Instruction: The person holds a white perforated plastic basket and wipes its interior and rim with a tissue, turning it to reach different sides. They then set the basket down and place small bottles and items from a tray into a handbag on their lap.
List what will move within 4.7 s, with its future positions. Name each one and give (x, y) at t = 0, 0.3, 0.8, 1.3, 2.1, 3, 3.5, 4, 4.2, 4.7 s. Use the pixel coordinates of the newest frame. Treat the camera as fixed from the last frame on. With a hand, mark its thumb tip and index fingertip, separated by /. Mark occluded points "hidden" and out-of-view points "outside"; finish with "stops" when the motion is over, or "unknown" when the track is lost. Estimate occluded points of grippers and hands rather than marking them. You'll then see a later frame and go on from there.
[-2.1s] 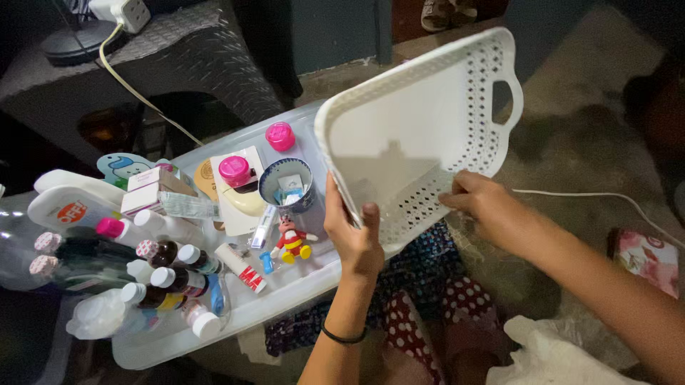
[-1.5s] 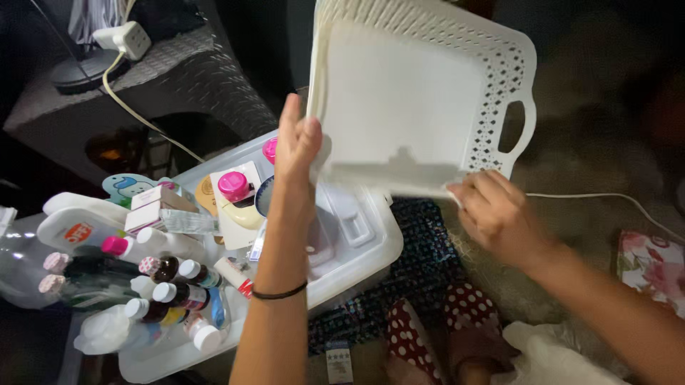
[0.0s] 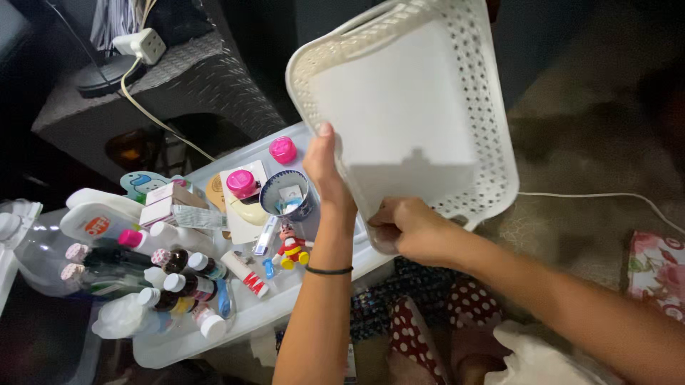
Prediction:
white perforated plastic basket: (401, 120) (395, 119) (406, 126) (413, 124) (421, 118) (415, 114) (416, 128) (446, 151) (455, 139) (494, 162)
small white tissue: hidden hidden hidden hidden (432, 168) (439, 229) (457, 236) (425, 238) (414, 256) hidden
left hand: (322, 123)/(334, 134) (329, 118)/(336, 105) (345, 125)/(346, 106) (355, 130)/(345, 100) (364, 125)/(348, 91) (364, 128)/(350, 98) (356, 117)/(359, 88) (399, 186)/(335, 168) (407, 186)/(357, 158) (374, 191)/(376, 159)
right hand: (389, 239)/(383, 236) (423, 242)/(393, 239) (457, 204)/(443, 191) (435, 207)/(423, 203) (434, 182)/(422, 178) (443, 237)/(428, 229) (467, 232)/(452, 220) (434, 242)/(437, 233) (430, 251)/(428, 254) (383, 172)/(377, 174)

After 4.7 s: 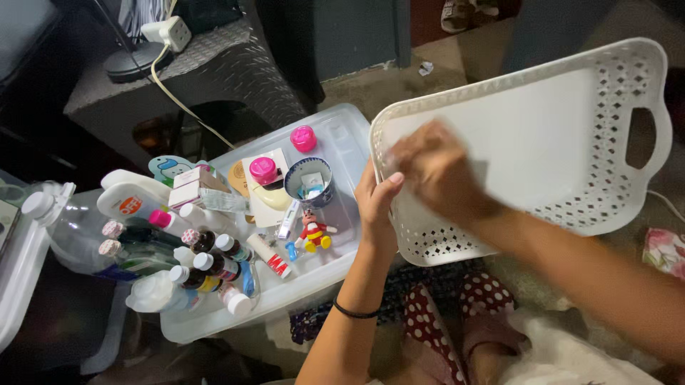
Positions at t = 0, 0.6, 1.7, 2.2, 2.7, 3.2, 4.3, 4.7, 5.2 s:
white perforated plastic basket: (519, 150) (450, 155) (443, 121) (420, 129) (439, 124) (448, 122) (417, 92) (426, 65) (447, 107)
left hand: (392, 177)/(394, 146) (356, 183)/(360, 151) (360, 162)/(333, 112) (332, 171)/(326, 135) (344, 176)/(344, 143) (354, 172)/(341, 122) (299, 63)/(315, 52) (426, 147)/(423, 151) (396, 173)/(395, 180)
right hand: (403, 158)/(396, 159) (460, 200)/(444, 206) (398, 231)/(395, 227) (442, 208)/(419, 205) (424, 192)/(415, 194) (404, 199)/(399, 201) (495, 182)/(485, 176) (437, 198)/(440, 200) (499, 133)/(484, 132)

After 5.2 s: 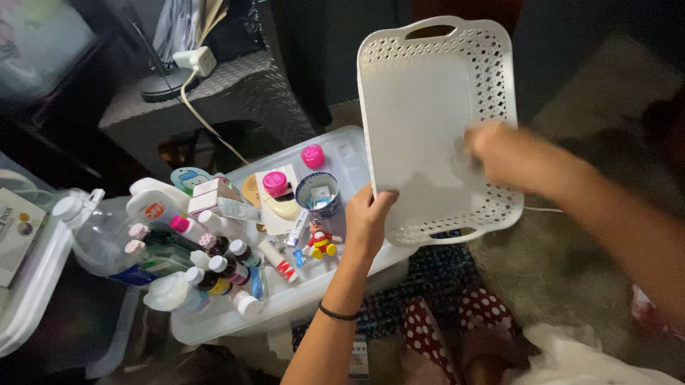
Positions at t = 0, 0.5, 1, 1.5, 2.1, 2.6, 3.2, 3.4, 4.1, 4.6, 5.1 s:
white perforated plastic basket: (437, 134) (453, 131) (453, 127) (507, 164) (493, 247) (482, 235) (465, 259) (464, 237) (474, 239) (454, 243) (472, 207)
small white tissue: (462, 156) (454, 184) (445, 215) (538, 168) (452, 205) (452, 202) (453, 200) (450, 163) (447, 177) (445, 187) (447, 175)
left hand: (390, 193)/(389, 199) (396, 192)/(395, 190) (391, 173)/(403, 184) (428, 166)/(451, 192) (472, 243)/(451, 235) (457, 264)/(434, 257) (428, 267)/(429, 260) (425, 222)/(437, 234) (418, 222)/(434, 235) (384, 255)/(405, 262) (357, 230)/(374, 260)
right hand: (484, 158)/(471, 157) (428, 214)/(418, 210) (439, 224)/(440, 226) (550, 176)/(533, 177) (464, 218)/(458, 227) (463, 218)/(445, 210) (455, 203)/(449, 203) (470, 162)/(451, 160) (450, 203)/(424, 209) (455, 192)/(446, 201) (412, 225)/(395, 211)

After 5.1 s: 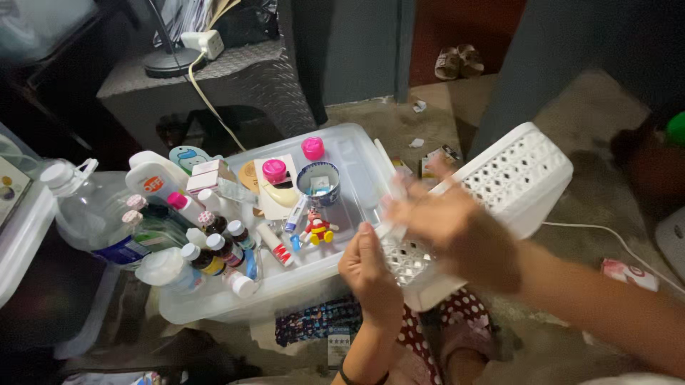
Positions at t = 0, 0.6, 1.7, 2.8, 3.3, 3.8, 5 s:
white perforated plastic basket: (476, 214) (434, 227) (448, 239) (470, 234) (457, 251) (460, 254) (492, 205)
small white tissue: (453, 182) (459, 164) (491, 144) (419, 216) hidden hidden (399, 218)
left hand: (362, 229)/(377, 259) (344, 228)/(355, 263) (335, 247)/(366, 258) (430, 269)/(424, 253) (394, 223)/(399, 220) (376, 225)/(393, 208) (445, 265)/(428, 226)
right hand: (417, 227)/(402, 212) (443, 186)/(438, 168) (502, 149)/(489, 146) (448, 198)/(431, 193) (434, 238)/(414, 227) (439, 222)/(414, 224) (419, 232)/(411, 219)

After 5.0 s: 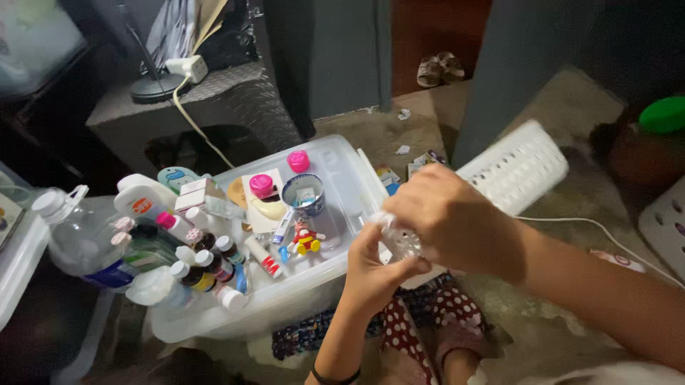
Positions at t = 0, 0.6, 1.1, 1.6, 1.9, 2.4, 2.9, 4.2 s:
white perforated plastic basket: (471, 203) (473, 228) (474, 237) (460, 235) (453, 229) (443, 223) (446, 231) (421, 259)
small white tissue: (382, 221) (385, 240) (391, 229) (396, 219) (392, 283) (384, 255) (372, 221) (422, 198)
left hand: (430, 265)/(413, 228) (368, 221)/(388, 217) (366, 206)/(388, 214) (365, 209)/(389, 208) (352, 203)/(375, 209) (356, 195)/(374, 213) (344, 208)/(367, 198) (336, 248)/(352, 253)
right hand: (402, 234)/(394, 222) (412, 221)/(395, 222) (410, 241)/(383, 235) (411, 220)/(405, 221) (412, 272)/(402, 269) (402, 250)/(392, 252) (405, 234)/(396, 233) (428, 203)/(416, 200)

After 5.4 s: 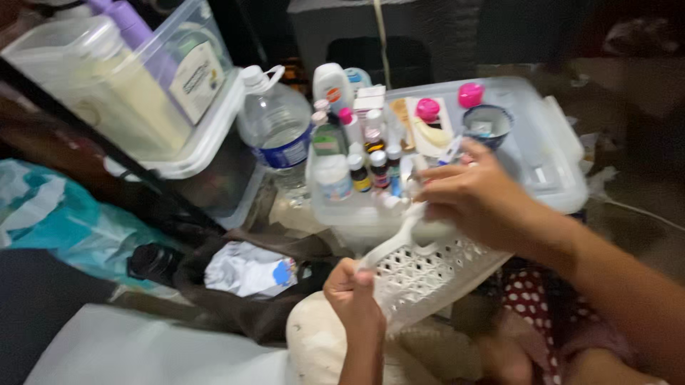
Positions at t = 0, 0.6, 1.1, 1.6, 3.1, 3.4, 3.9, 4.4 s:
white perforated plastic basket: (433, 267) (422, 258) (435, 258) (446, 297) (441, 276) (436, 265) (405, 243) (422, 259)
small white tissue: hidden (439, 170) (426, 222) (417, 255) (368, 254) (398, 328) (423, 354) (446, 200)
left hand: (357, 274)/(363, 285) (341, 264)/(349, 279) (349, 236)/(374, 228) (345, 259)/(373, 249) (342, 228)/(365, 227) (342, 223)/(366, 224) (302, 219)/(328, 211) (316, 236)/(346, 220)
right hand: (412, 213)/(403, 207) (453, 176)/(450, 178) (440, 229)/(441, 226) (428, 253)/(413, 234) (386, 254)/(374, 243) (418, 329)/(401, 314) (431, 364)/(430, 357) (435, 215)/(434, 201)

